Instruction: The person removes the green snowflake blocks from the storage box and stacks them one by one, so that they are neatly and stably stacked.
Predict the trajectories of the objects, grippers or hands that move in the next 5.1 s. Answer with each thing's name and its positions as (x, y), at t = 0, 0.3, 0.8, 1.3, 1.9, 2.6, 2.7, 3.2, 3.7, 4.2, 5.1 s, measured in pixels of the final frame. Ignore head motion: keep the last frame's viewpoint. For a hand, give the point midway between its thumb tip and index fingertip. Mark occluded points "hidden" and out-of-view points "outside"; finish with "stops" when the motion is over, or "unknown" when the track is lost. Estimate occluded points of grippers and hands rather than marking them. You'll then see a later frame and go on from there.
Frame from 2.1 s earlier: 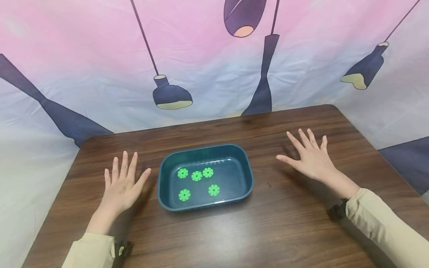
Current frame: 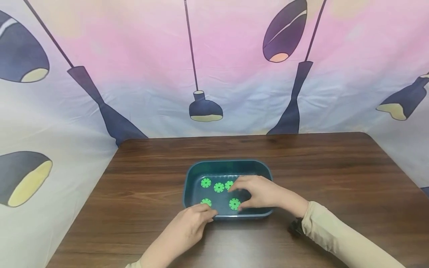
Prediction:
green snowflake block: (235, 204) (235, 204) (237, 205) (238, 204) (237, 208) (254, 181) (262, 177) (292, 179) (293, 191) (288, 197) (287, 199)
right hand: (228, 202) (226, 209) (229, 211) (231, 209) (229, 212) (247, 184) (256, 179) (286, 181) (286, 193) (280, 199) (278, 184)

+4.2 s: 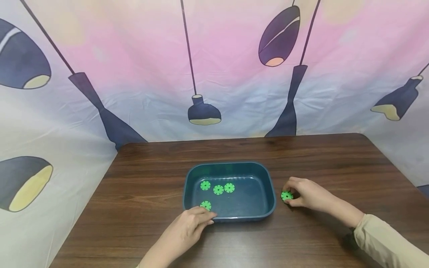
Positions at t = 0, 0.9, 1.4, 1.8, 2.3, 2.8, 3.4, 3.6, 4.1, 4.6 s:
green snowflake block: (229, 188) (229, 188) (229, 188) (229, 188) (229, 188) (229, 189) (234, 190) (234, 190) (233, 191) (240, 185)
right hand: (280, 199) (277, 184) (255, 168) (225, 182) (221, 192) (221, 194) (226, 191) (227, 193) (226, 194) (231, 188)

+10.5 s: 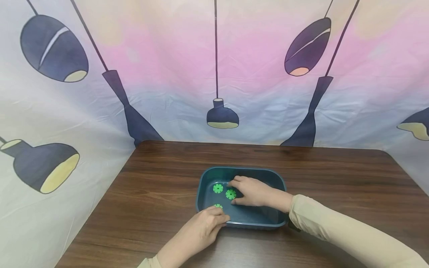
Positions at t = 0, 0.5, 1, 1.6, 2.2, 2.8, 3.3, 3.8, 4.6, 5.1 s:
green snowflake block: (231, 194) (231, 194) (231, 196) (233, 196) (249, 193) (280, 189) (298, 194) (303, 201) (301, 206) (301, 206)
right hand: (224, 196) (224, 197) (225, 197) (226, 199) (242, 196) (273, 192) (292, 198) (296, 205) (294, 209) (295, 209)

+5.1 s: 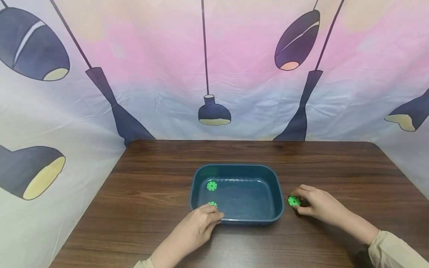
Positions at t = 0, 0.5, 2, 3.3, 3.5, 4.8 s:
green snowflake block: (212, 204) (212, 204) (212, 204) (214, 204) (214, 205) (244, 190)
right hand: (287, 204) (286, 203) (214, 205) (205, 209) (205, 210) (236, 193)

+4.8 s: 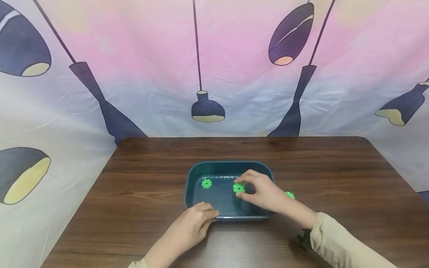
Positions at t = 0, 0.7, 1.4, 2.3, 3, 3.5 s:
green snowflake block: (239, 188) (285, 186) (289, 193) stops
right hand: (230, 191) (277, 188) (282, 194) stops

